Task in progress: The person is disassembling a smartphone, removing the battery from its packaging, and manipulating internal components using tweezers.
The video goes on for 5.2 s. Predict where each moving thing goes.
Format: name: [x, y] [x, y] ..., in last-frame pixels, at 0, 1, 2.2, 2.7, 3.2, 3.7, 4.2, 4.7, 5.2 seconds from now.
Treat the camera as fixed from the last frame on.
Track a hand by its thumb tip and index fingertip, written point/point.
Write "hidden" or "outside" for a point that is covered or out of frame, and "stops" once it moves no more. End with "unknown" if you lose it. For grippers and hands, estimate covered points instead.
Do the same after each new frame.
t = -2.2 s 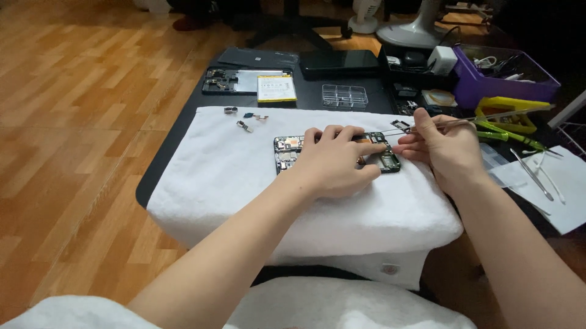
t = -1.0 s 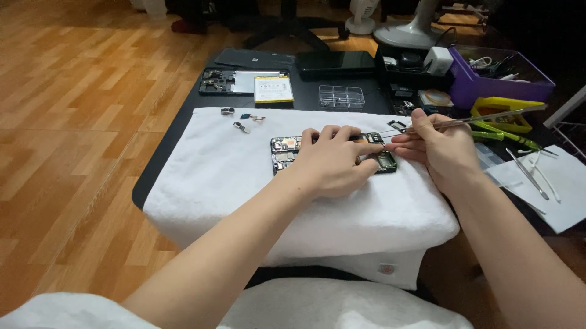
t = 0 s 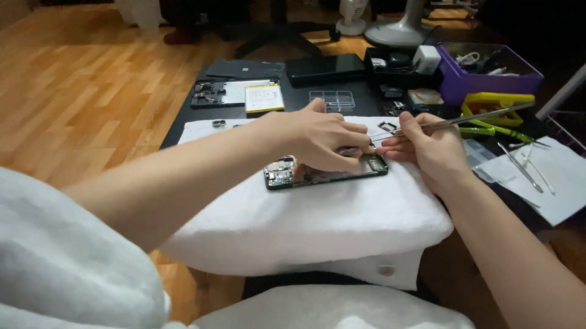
long metal tweezers: [452, 122] [452, 123] [459, 122] [451, 129] [455, 131] [443, 131] [454, 143] stops
black and orange flex cable: hidden hidden hidden [321, 157] [325, 72] [331, 66] [335, 61] [339, 57] [336, 64]
left hand: [358, 166]/[356, 163] [381, 171]/[372, 155] [385, 159]/[377, 154] [311, 147]/[325, 136] [314, 71]/[312, 73] [295, 47]/[307, 40] [340, 58]/[334, 47] [334, 79]/[328, 44] [329, 82]/[332, 44]
right hand: [401, 110]/[399, 131] [401, 112]/[400, 132] [402, 111]/[403, 129] [402, 113]/[403, 130] [427, 102]/[403, 112] [416, 89]/[382, 111] [426, 100]/[393, 119] [423, 101]/[391, 120] [421, 101]/[389, 121]

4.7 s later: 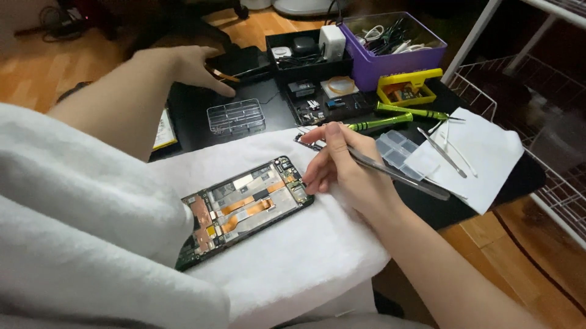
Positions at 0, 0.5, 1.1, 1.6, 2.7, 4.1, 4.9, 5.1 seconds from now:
long metal tweezers: [374, 164] [371, 165] [374, 168] [400, 171] [314, 223] [307, 262] [399, 216] [399, 220]
opened smartphone chassis: [240, 208] [240, 208] [240, 208] [240, 208] [223, 223] [227, 226] [240, 208] [240, 209]
black and orange flex cable: [223, 76] [224, 81] [244, 74] [220, 97] stops
left hand: [234, 93]/[216, 48] [230, 97]/[222, 47] [238, 84]/[224, 50] [218, 188]/[219, 138] [197, 236]/[208, 219] [194, 243]/[205, 224] [301, 209]/[283, 159] [302, 212]/[283, 164]
right hand: [330, 123]/[303, 145] [327, 124]/[301, 147] [332, 125]/[303, 137] [333, 151]/[325, 164] [236, 225]/[249, 240] [235, 238]/[250, 252] [326, 199]/[320, 197] [330, 202]/[319, 192]

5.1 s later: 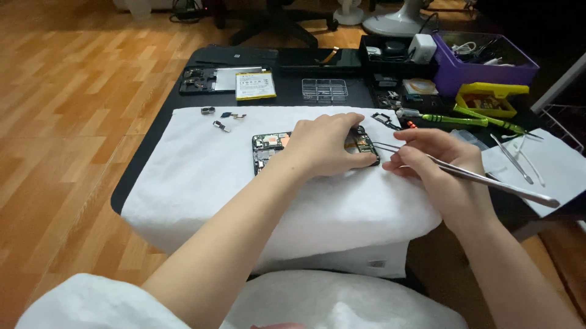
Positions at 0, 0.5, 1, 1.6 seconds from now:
long metal tweezers: [462, 173] [452, 172] [443, 184] [446, 182]
right hand: [403, 148]/[393, 140] [389, 153]/[386, 148] [383, 163]/[380, 153] [394, 157]/[387, 153]

